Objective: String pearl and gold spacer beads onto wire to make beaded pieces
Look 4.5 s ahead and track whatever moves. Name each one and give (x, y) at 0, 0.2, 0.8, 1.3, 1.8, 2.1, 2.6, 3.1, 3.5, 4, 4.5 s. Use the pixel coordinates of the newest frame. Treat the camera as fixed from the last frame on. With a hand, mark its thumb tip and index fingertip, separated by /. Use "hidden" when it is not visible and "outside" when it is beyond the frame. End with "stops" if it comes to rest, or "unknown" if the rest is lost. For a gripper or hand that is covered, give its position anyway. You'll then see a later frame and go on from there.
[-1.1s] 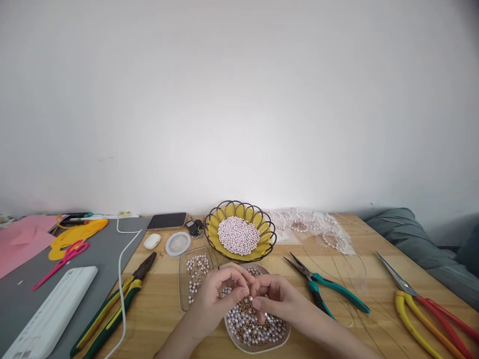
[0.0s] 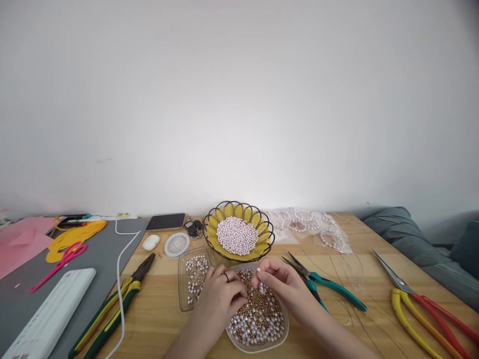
thin wire strung with pearl and gold beads: (258, 271) (258, 272) (257, 307) (255, 303) (258, 305) (257, 305) (257, 305) (257, 304) (261, 293) (259, 290) (259, 287)
left hand: (246, 300)/(247, 299) (247, 301)/(248, 299) (241, 285)/(244, 282) (243, 284)/(246, 282) (240, 280)/(245, 281) (240, 280)/(245, 280) (241, 281)/(245, 280) (242, 286)/(248, 289) (236, 275)/(244, 279) (234, 281)/(239, 282) (232, 282)/(241, 285)
right hand: (256, 271)/(259, 280) (256, 273)/(260, 282) (255, 315)/(261, 314) (253, 311)/(259, 313) (255, 312)/(262, 313) (254, 312)/(260, 312) (254, 312)/(261, 312) (254, 311)/(261, 311) (258, 297)/(263, 302) (257, 293)/(260, 298) (256, 290)/(261, 296)

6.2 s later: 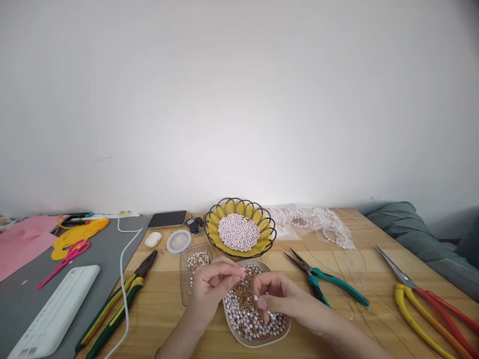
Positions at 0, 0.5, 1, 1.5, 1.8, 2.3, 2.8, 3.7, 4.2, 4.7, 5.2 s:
thin wire strung with pearl and gold beads: (256, 297) (255, 296) (257, 294) (257, 293) (257, 295) (255, 295) (261, 290) (263, 269) (262, 270) (256, 295) (256, 298)
left hand: (240, 276)/(243, 276) (240, 276)/(240, 277) (240, 277)/(242, 278) (240, 283)/(239, 287) (240, 282)/(241, 284) (243, 284)/(239, 280) (233, 267)/(239, 281) (243, 295)/(247, 295) (244, 290)/(248, 295) (244, 286)/(244, 284) (239, 278)/(242, 278)
right hand: (253, 303)/(258, 304) (253, 303)/(258, 303) (256, 300)/(259, 302) (255, 300)/(260, 303) (256, 303)/(261, 304) (253, 302)/(258, 303) (260, 293)/(262, 296) (263, 272)/(264, 279) (262, 274)/(262, 279) (256, 301)/(260, 303) (254, 305)/(259, 306)

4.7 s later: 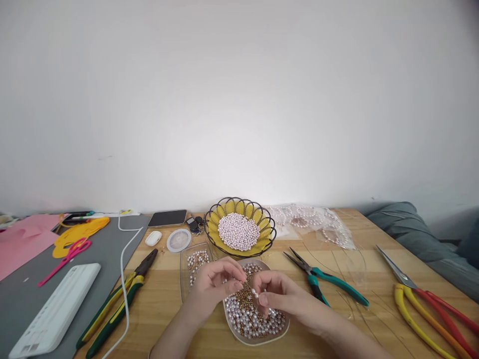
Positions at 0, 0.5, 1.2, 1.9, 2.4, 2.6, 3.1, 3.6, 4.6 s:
thin wire strung with pearl and gold beads: (256, 294) (255, 297) (255, 295) (255, 295) (255, 295) (255, 295) (255, 294) (255, 294) (275, 276)
left hand: (244, 285)/(244, 283) (239, 276)/(241, 276) (240, 277)/(242, 278) (241, 280)/(242, 281) (242, 284)/(245, 285) (242, 284)/(246, 283) (241, 282)/(245, 284) (242, 288)/(249, 286) (232, 278)/(239, 277)
right hand: (256, 300)/(260, 301) (254, 303)/(258, 304) (254, 302)/(259, 303) (254, 302)/(258, 303) (253, 302)/(258, 302) (253, 300)/(257, 301) (253, 300)/(258, 302) (254, 300)/(258, 302) (274, 277)/(273, 284)

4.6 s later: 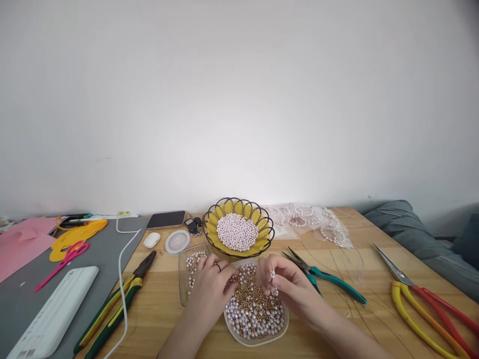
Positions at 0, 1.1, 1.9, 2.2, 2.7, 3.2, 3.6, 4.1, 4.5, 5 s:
thin wire strung with pearl and gold beads: (273, 275) (257, 292) (257, 297) (257, 296) stops
pearl bead: hidden (239, 278) (238, 282) (239, 282) (242, 287) (240, 281) (238, 283) (236, 277) (239, 279) (239, 281)
left hand: (231, 279)/(238, 278) (238, 277)/(234, 264) (240, 283)/(233, 271) (240, 285)/(235, 278) (241, 286)/(245, 288) (241, 283)/(238, 280) (239, 282)/(240, 285) (234, 279)/(229, 275) (237, 280)/(231, 280) (238, 280)/(230, 285)
right hand: (272, 277)/(271, 284) (256, 298)/(262, 297) (256, 303)/(264, 302) (257, 302)/(265, 300) (257, 299)/(265, 297) stops

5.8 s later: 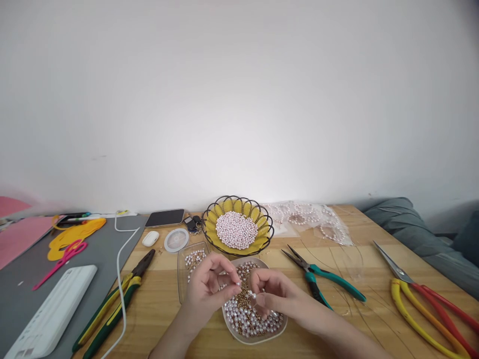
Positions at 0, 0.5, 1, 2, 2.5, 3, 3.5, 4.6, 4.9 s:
thin wire strung with pearl and gold beads: (252, 295) (252, 288) (261, 257) (259, 259) (258, 259) (257, 264) (252, 286) (252, 286) (257, 267)
small gold spacer bead: hidden hidden hidden hidden hidden (247, 287) (237, 275) hidden hidden
left hand: (240, 288)/(231, 275) (227, 267)/(231, 283) (242, 276)/(243, 282) (236, 292)/(243, 292) (235, 291)/(243, 289) (247, 289)/(244, 280) (234, 272)/(227, 251) (228, 263)/(234, 268) (228, 271)/(230, 280)
right hand: (253, 299)/(260, 300) (253, 292)/(256, 293) (264, 261)/(264, 271) (262, 263)/(262, 272) (261, 264)/(262, 274) (260, 269)/(261, 278) (255, 292)/(261, 292) (254, 291)/(257, 294) (259, 272)/(261, 280)

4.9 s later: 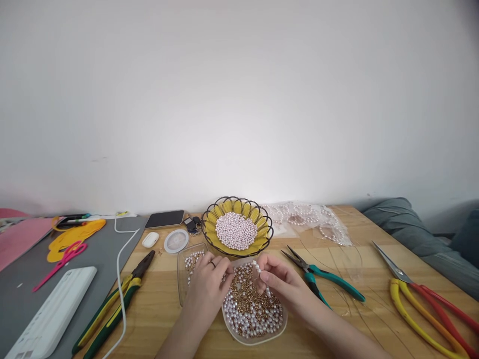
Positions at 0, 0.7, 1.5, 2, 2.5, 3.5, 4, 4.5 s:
thin wire strung with pearl and gold beads: (257, 267) (257, 265) (251, 281) stops
left hand: (228, 272)/(230, 281) (237, 286)/(245, 282) (236, 272)/(234, 256) (236, 271)/(230, 249) (236, 273)/(235, 253) (238, 273)/(228, 252) (235, 273)/(228, 253) (237, 281)/(235, 261)
right hand: (259, 272)/(262, 280) (259, 270)/(260, 278) (253, 286)/(262, 289) stops

